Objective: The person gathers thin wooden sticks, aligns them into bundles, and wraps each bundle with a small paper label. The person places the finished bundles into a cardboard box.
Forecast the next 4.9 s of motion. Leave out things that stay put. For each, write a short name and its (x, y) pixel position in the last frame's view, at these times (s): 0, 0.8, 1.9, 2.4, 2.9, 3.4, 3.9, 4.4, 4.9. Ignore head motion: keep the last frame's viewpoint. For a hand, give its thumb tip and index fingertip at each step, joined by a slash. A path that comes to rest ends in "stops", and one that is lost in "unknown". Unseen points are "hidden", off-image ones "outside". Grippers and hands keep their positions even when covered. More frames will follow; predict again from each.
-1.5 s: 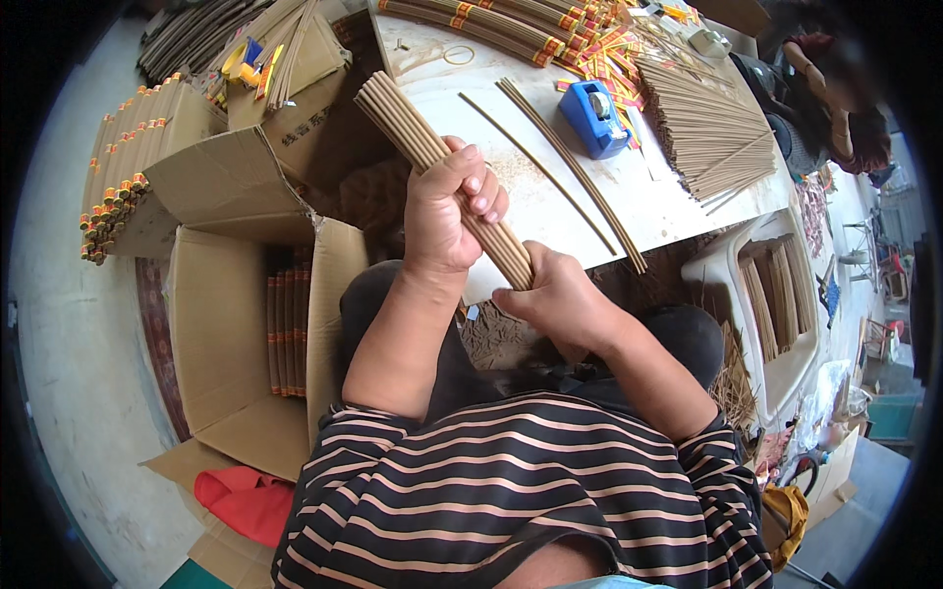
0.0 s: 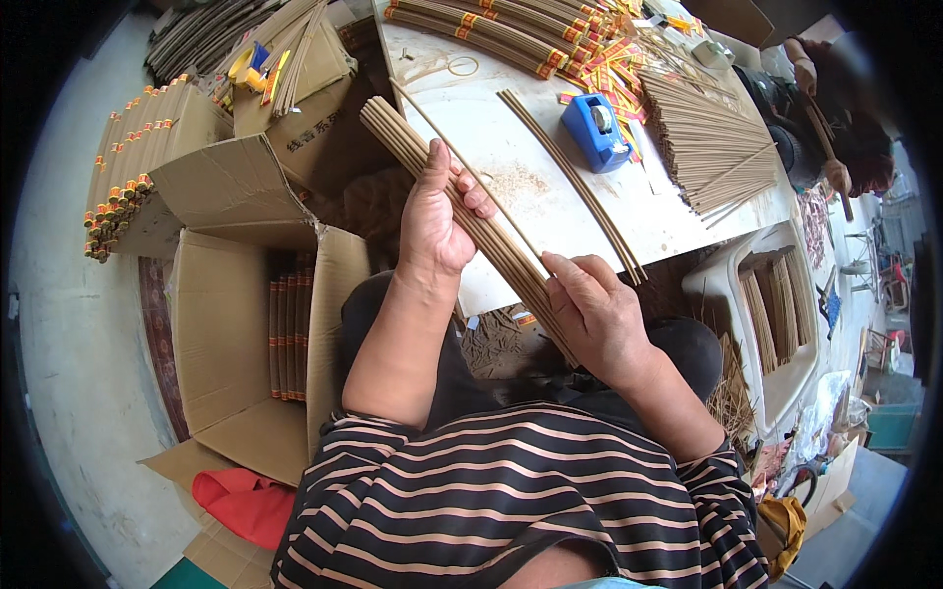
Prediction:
left hand: (431, 141)/(451, 171) (425, 142)/(450, 175) (458, 149)/(460, 175) (459, 150)/(463, 173) (470, 154)/(462, 179) (475, 156)/(467, 174) (474, 162)/(463, 171) (474, 163)/(464, 165) (485, 162)/(480, 189)
right hand: (554, 289)/(549, 258) (550, 308)/(537, 269) (504, 310)/(501, 311) (509, 311)/(510, 317) (501, 325)/(509, 319) (494, 317)/(510, 309) (497, 332)/(505, 320) (498, 330)/(505, 321) (527, 287)/(538, 279)

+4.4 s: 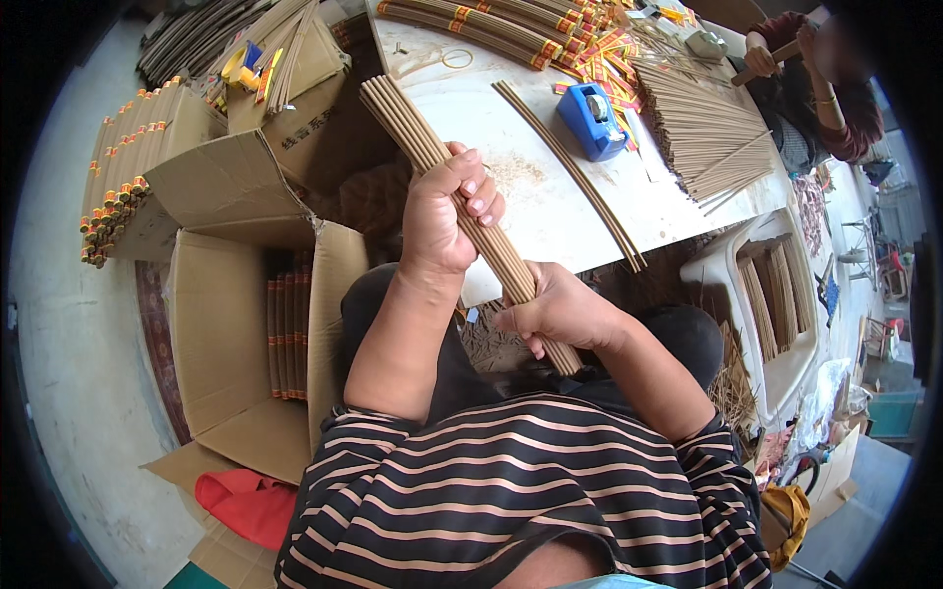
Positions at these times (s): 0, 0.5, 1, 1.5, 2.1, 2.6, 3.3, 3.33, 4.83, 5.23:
bundle of thin wooden sticks: (474, 221) (473, 205) (467, 210) (461, 196) (469, 201) (467, 202) (459, 190) (458, 190) (427, 188) (434, 190)
thin wooden stick: hidden hidden hidden hidden hidden hidden hidden hidden (553, 153) (520, 193)
thin wooden stick: hidden hidden hidden hidden hidden hidden hidden hidden (546, 143) (568, 159)
left hand: (471, 151)/(461, 154) (482, 150)/(477, 177) (463, 146)/(457, 185) (466, 149)/(468, 173) (477, 148)/(473, 179) (473, 147)/(465, 184) (469, 142)/(472, 177) (469, 142)/(471, 177) (396, 123)/(395, 158) (399, 119)/(403, 150)
right hand: (499, 318)/(505, 309) (527, 275)/(537, 268) (496, 299)/(512, 292) (517, 267)/(535, 266) (510, 283)/(525, 278) (497, 287)/(519, 278) (510, 263)/(528, 254) (511, 263)/(528, 255) (577, 191)/(587, 179) (495, 286)/(515, 275)

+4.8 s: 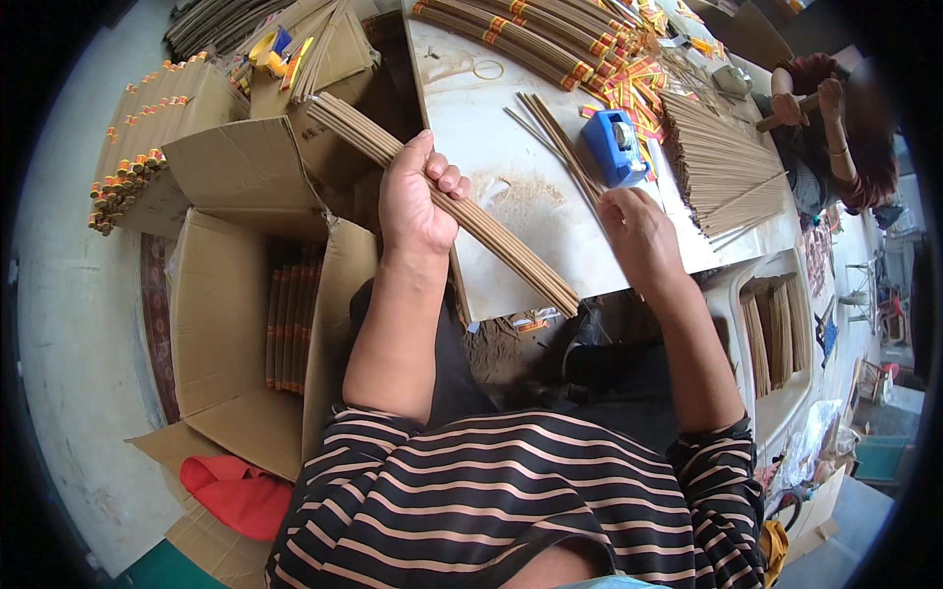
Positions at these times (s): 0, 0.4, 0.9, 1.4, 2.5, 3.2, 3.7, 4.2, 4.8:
bundle of thin wooden sticks: (449, 199) (457, 201) (456, 201) (449, 198) (450, 200) (435, 201) (431, 193) (471, 212) (472, 225)
thin wooden stick: (578, 177) (543, 216) stops
thin wooden stick: (572, 166) (593, 186) (593, 186) (593, 186) (593, 186) (593, 186) (593, 186) hidden hidden
thin wooden stick: hidden hidden hidden hidden hidden (471, 218) (609, 191) (619, 201) (619, 201)
thin wooden stick: hidden hidden hidden hidden hidden hidden (600, 188) (566, 215) (566, 215)
left hand: (426, 129)/(422, 165) (430, 126)/(431, 158) (433, 131)/(439, 169) (429, 130)/(437, 170) (443, 133)/(446, 160) (387, 125)/(400, 157) (378, 121)/(386, 157) (459, 135)/(457, 169) (448, 131)/(445, 159)
right hand: (597, 217)/(608, 206) (506, 303)/(526, 294) (514, 297)/(538, 280) (529, 286)/(550, 277) (526, 283)/(537, 276) (595, 304)/(603, 294) (655, 266)/(662, 260) (480, 281)/(495, 287) (494, 293)/(511, 291)

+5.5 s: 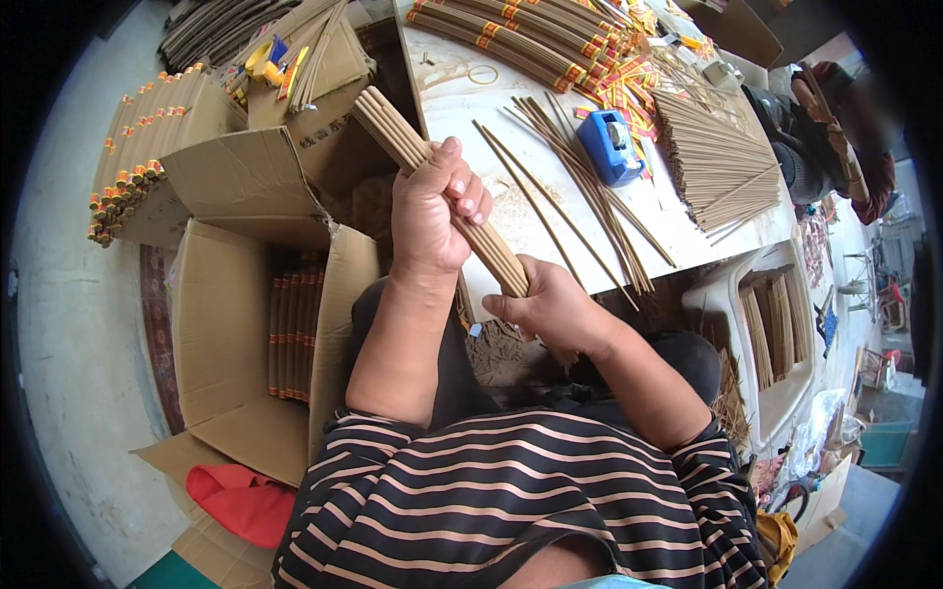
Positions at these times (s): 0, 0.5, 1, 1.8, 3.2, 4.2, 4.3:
bundle of thin wooden sticks: (469, 218) (454, 187) (462, 228) (441, 221) (447, 214) stops
left hand: (446, 136)/(441, 179) (475, 105)/(451, 140) (466, 167)/(462, 222) (370, 148)/(379, 199) (376, 147)/(389, 195) stops
right hand: (489, 300)/(509, 298) (491, 281)/(511, 272) (503, 325)/(521, 300) (580, 305)/(589, 295) (582, 293)/(591, 294) (765, 391)/(758, 394) (766, 405)/(759, 409)

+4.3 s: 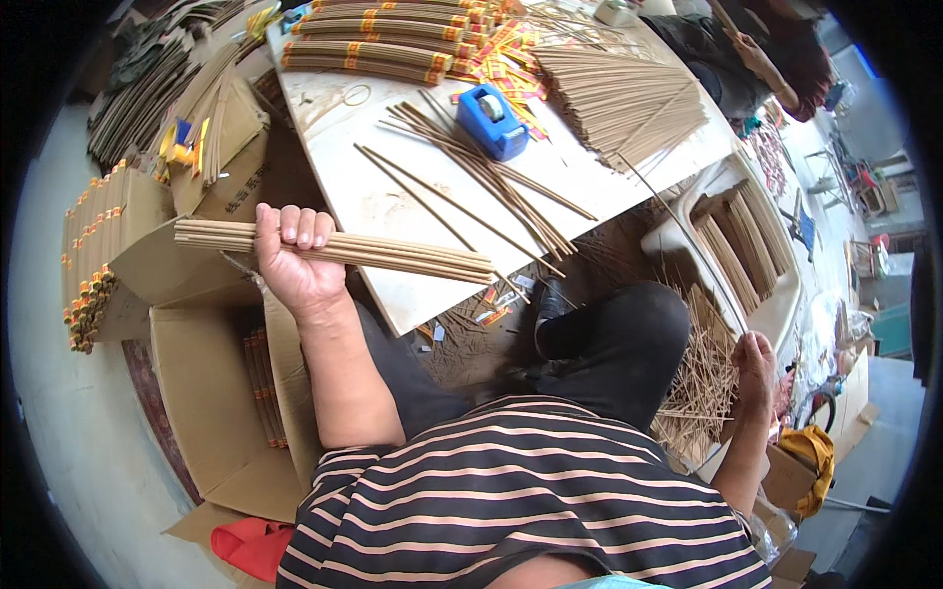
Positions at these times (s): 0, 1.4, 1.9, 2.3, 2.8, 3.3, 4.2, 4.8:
bundle of thin wooden sticks: (333, 246) (330, 249) (333, 244) (332, 239) (333, 242) (334, 240) (360, 252) (348, 247)
thin wooden stick: (464, 209) (451, 184) (336, 220) (336, 215) (338, 217) (340, 222) hidden hidden
left hand: (258, 206)/(276, 243) (274, 200)/(298, 229) (284, 197)/(313, 221) (283, 199)/(321, 220) (285, 200)/(324, 218) (285, 201)/(326, 217) (271, 200)/(301, 221) (297, 193)/(316, 219)
right hand: (749, 333)/(742, 339) (514, 234)/(515, 225) (440, 293)/(415, 261) (425, 288)/(406, 262) (430, 292)/(405, 264) (437, 303)/(408, 265) (498, 227)/(468, 241) (487, 244)/(482, 248)

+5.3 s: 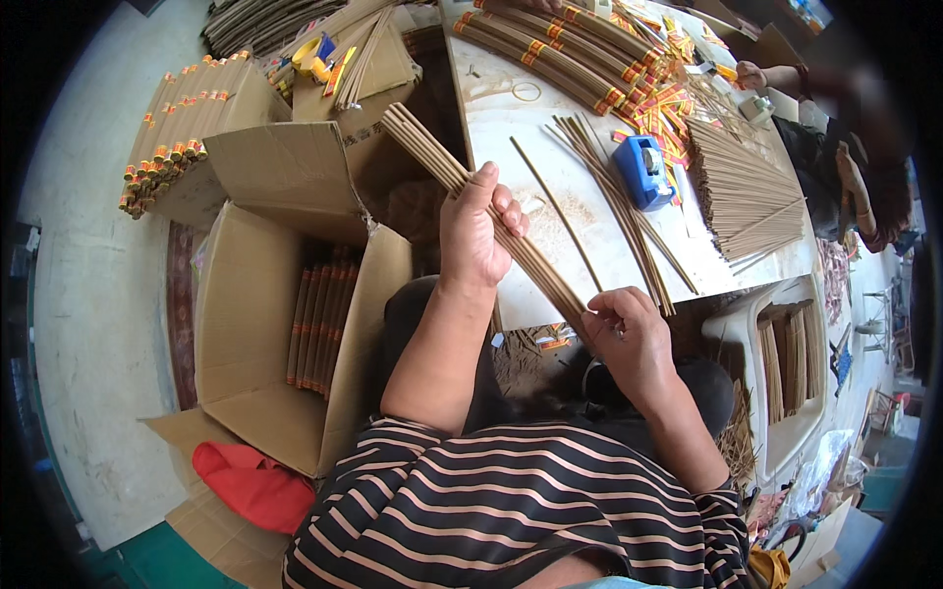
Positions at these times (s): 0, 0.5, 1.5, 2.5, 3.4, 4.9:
bundle of thin wooden sticks: (498, 221) (591, 281) (590, 299) (533, 258) (524, 253) (518, 245)
thin wooden stick: (567, 227) (567, 227) (567, 227) (567, 227) (572, 225) (533, 260)
left hand: (491, 163)/(489, 194) (625, 269)/(604, 278) (596, 225)/(605, 266) (526, 183)/(520, 207) (501, 174)/(517, 205) (513, 176)/(512, 205)
right hand: (592, 316)/(594, 305) (608, 175)/(594, 164) (612, 168)/(614, 177) (770, 399)/(774, 397) (601, 317)/(601, 286) (573, 346)/(570, 318)

